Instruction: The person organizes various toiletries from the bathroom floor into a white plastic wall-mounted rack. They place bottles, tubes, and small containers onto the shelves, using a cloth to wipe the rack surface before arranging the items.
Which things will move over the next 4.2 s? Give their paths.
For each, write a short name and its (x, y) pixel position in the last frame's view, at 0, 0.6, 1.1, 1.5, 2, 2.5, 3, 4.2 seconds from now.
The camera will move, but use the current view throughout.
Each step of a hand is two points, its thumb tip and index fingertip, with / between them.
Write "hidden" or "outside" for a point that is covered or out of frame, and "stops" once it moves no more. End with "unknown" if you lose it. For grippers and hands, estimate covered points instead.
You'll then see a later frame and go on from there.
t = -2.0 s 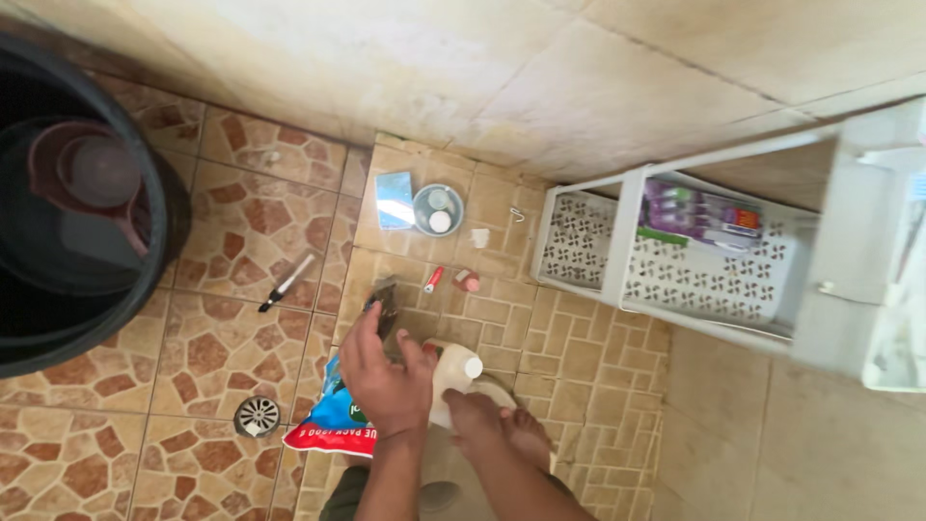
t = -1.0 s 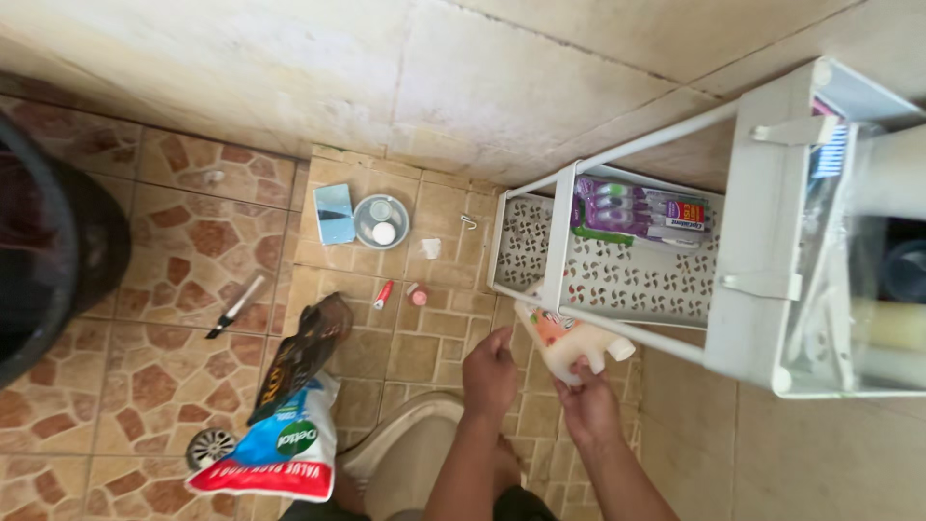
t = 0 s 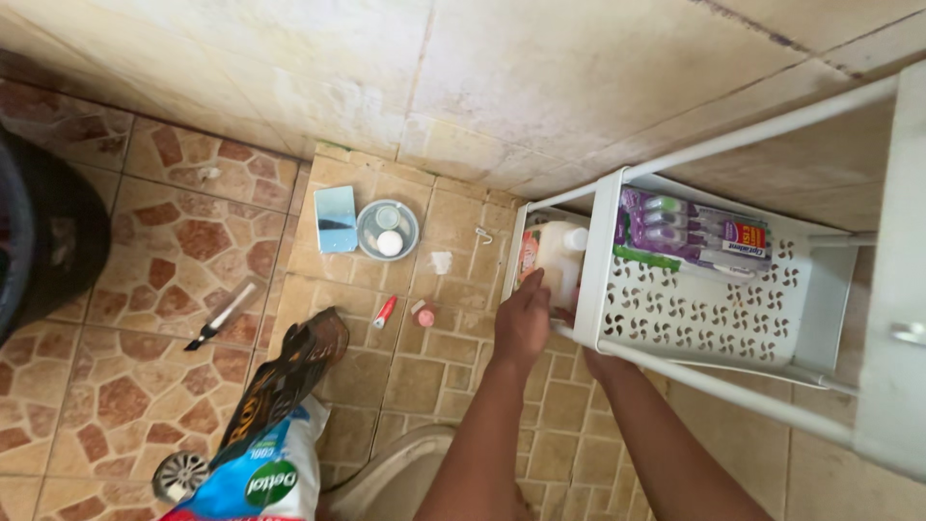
black refill pouch: (284, 379) (284, 379) (270, 361) (376, 372) (601, 425) (630, 373) hidden hidden
blue, white and red Dettol pouch: (263, 475) (263, 475) (263, 475) (263, 475) (263, 475) (263, 475) (263, 475) (274, 437)
left hand: (541, 289)/(540, 272) (237, 378)/(231, 355) (203, 397)/(213, 376) (339, 378)/(362, 366) (578, 415)/(595, 416) (606, 333)/(622, 333) (637, 321)/(624, 305) (128, 448)/(138, 422)
right hand: (586, 292)/(583, 290) (313, 389)/(325, 379) (287, 381)/(296, 382) (416, 453)/(414, 439) (645, 520)/(640, 494) (639, 383)/(640, 357) (644, 356)/(647, 342) (218, 492)/(228, 400)

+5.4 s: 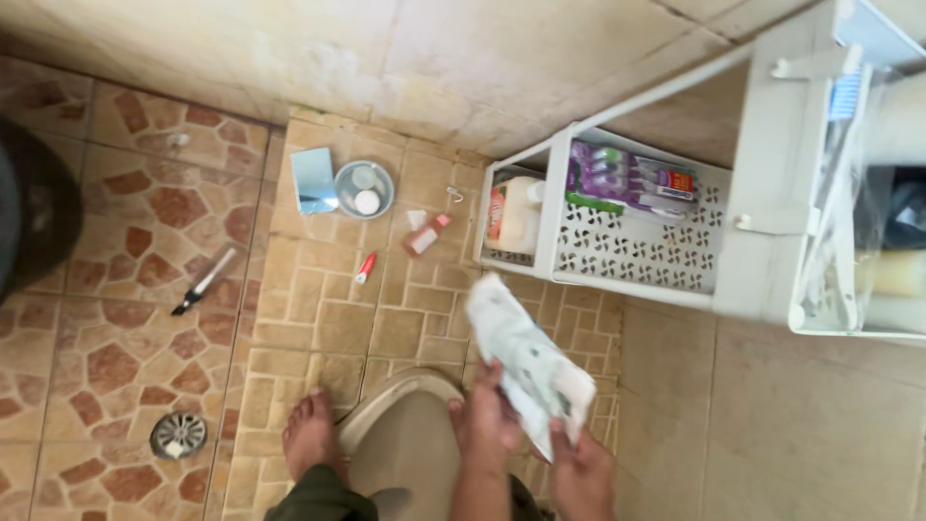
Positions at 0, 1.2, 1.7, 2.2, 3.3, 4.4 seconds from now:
blue, white and red Dettol pouch: (528, 362) (605, 313) (593, 303) hidden hidden hidden
left hand: (497, 363)/(501, 345) (578, 289)/(580, 280) (576, 265)/(580, 264) (597, 257)/(602, 257) (361, 300)/(337, 295) (203, 280)/(183, 212)
right hand: (556, 424)/(549, 418) (615, 328)/(613, 328) (601, 294)/(609, 289) (617, 290)/(624, 285) (423, 311)/(449, 256) (362, 333)/(426, 283)

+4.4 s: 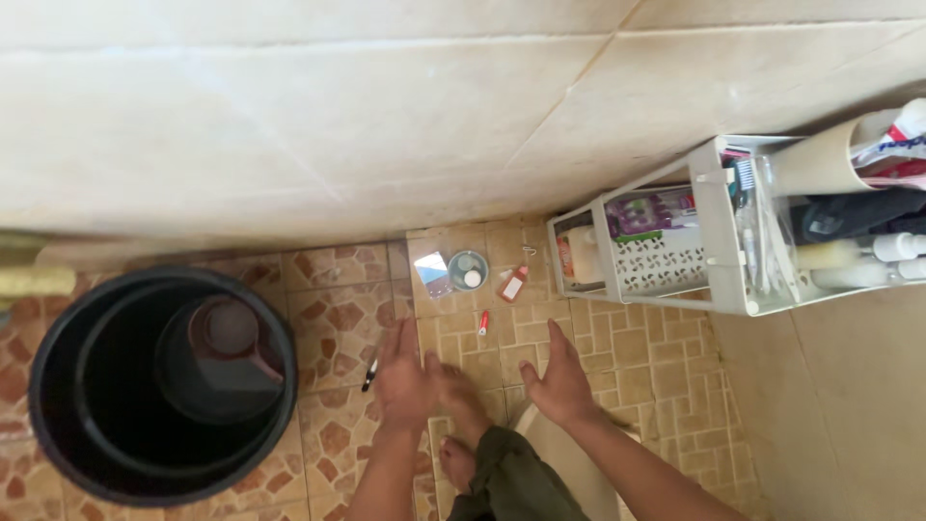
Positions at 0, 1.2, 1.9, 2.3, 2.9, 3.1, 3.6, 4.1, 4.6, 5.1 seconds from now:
small rectangular mirror: (433, 274) (433, 274) (433, 274) (431, 287) (427, 309) (431, 304) (578, 297) (622, 298) (640, 304) (664, 317)
round blue-grey tub holding small jars: (467, 271) (467, 271) (467, 271) (467, 271) (458, 301) (466, 314) (640, 380) (686, 297) (653, 298) (653, 298)
left hand: (431, 354)/(411, 318) (342, 294)/(346, 256) (414, 303)/(417, 282) (454, 320)/(458, 260) (451, 317)/(451, 267) (454, 322)/(457, 266) (589, 329)/(623, 261) (629, 326)/(679, 262) (628, 326)/(698, 267) (651, 327)/(722, 284)
right hand: (526, 365)/(558, 321) (506, 331)/(543, 302) (492, 334)/(518, 313) (490, 322)/(498, 311) (456, 319)/(491, 286) (462, 333)/(500, 300) (622, 395)/(679, 373) (659, 326)/(694, 292) (693, 325)/(701, 316) (703, 318)/(699, 315)

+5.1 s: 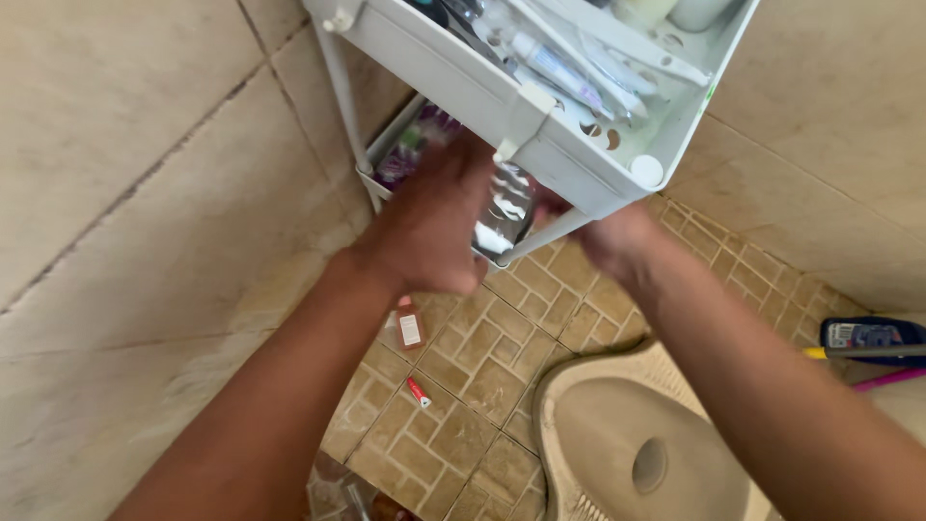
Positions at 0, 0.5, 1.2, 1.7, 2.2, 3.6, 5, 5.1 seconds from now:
small rectangular mirror: (505, 210) (538, 146) (527, 141) stops
small pink bottle with white label: (409, 326) (409, 326) (404, 315) (377, 351) (485, 340) outside stops
toothbrushes in clear plastic wrap: (579, 61) (579, 61) (579, 61) (579, 61) (579, 61) (499, 17) (620, 220) (585, 171)
left hand: (490, 246)/(497, 113) (349, 314)/(319, 273) (363, 427)/(355, 411) (355, 382)/(354, 366) (452, 359)/(440, 323) (332, 318)/(308, 256) (418, 332)/(412, 294) (425, 343)/(423, 313)
right hand: (547, 164)/(543, 164) (608, 138)/(606, 149) (398, 327)/(416, 309) (392, 365)/(374, 326) (485, 349)/(484, 323) (550, 9)/outside (615, 146)/(608, 154) (600, 112)/(596, 120)

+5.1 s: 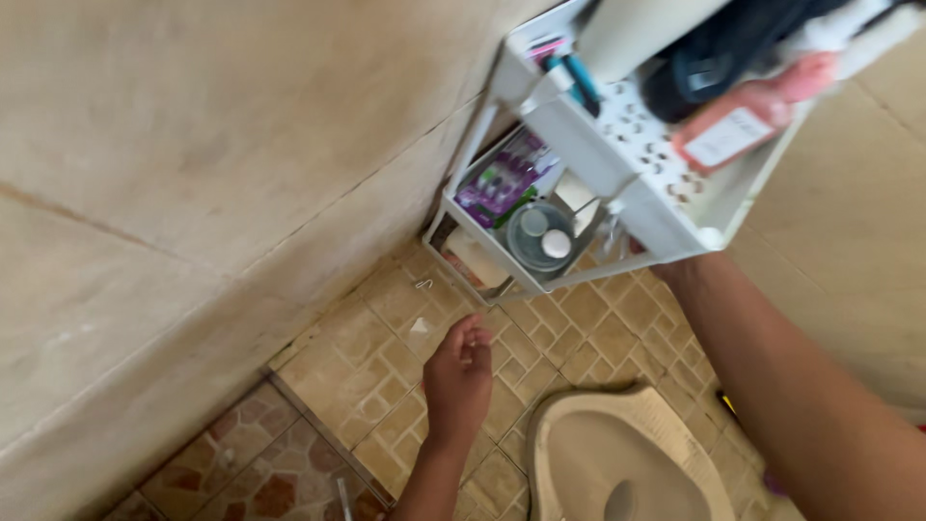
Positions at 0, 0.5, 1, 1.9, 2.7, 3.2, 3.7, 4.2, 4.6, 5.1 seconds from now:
toothbrushes in clear plastic wrap: (612, 232) (615, 148) (590, 164) hidden hidden hidden (561, 177) stops
black-teal scissors and pink razor: (572, 78) (572, 78) (572, 78) (572, 78) (597, 59) (640, 290) (630, 263) (620, 165) (596, 189) (589, 186)
left hand: (482, 343)/(480, 320) (470, 351)/(464, 332) (474, 354)/(467, 332) (509, 141)/(500, 86) (505, 174)/(503, 123) (593, 259)/(612, 263) (528, 319)/(529, 305) (475, 328)/(475, 317) (444, 316)/(446, 312) (338, 416)/(343, 416)
right hand: (632, 191)/(627, 196) (610, 144)/(615, 152) (596, 180)/(607, 196) (610, 140)/(617, 125) (610, 130)/(621, 115) (641, 356)/(636, 351) (657, 223)/(644, 222) (596, 181)/(602, 179) (581, 194)/(599, 198) (513, 360)/(513, 359)

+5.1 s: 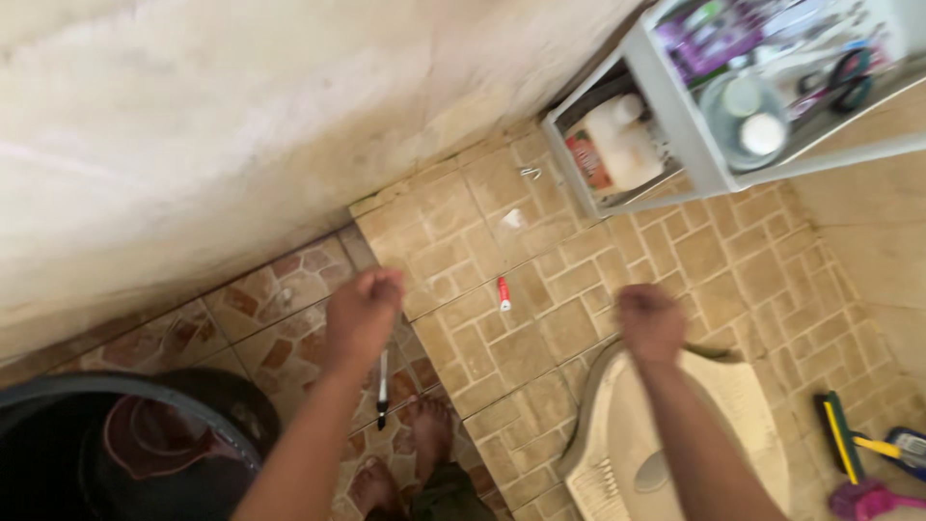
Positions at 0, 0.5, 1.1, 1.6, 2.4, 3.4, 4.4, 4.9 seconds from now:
small red tube: (502, 294) (515, 282) (537, 271) (554, 274) (624, 289) hidden hidden hidden
small white hook: (530, 172) (530, 172) (530, 172) (556, 175) hidden hidden hidden hidden
black brush with clear handle: (382, 388) (394, 364) hidden hidden hidden hidden hidden hidden
left hand: (394, 280)/(398, 282) (388, 373)/(386, 370) (395, 349)/(380, 340) (361, 325)/(343, 306) (574, 283)/(571, 255) unknown
right hand: (625, 291)/(623, 289) (522, 277)/(531, 278) (550, 277)/(558, 269) (568, 182)/(571, 172) (574, 288)/(580, 269) unknown

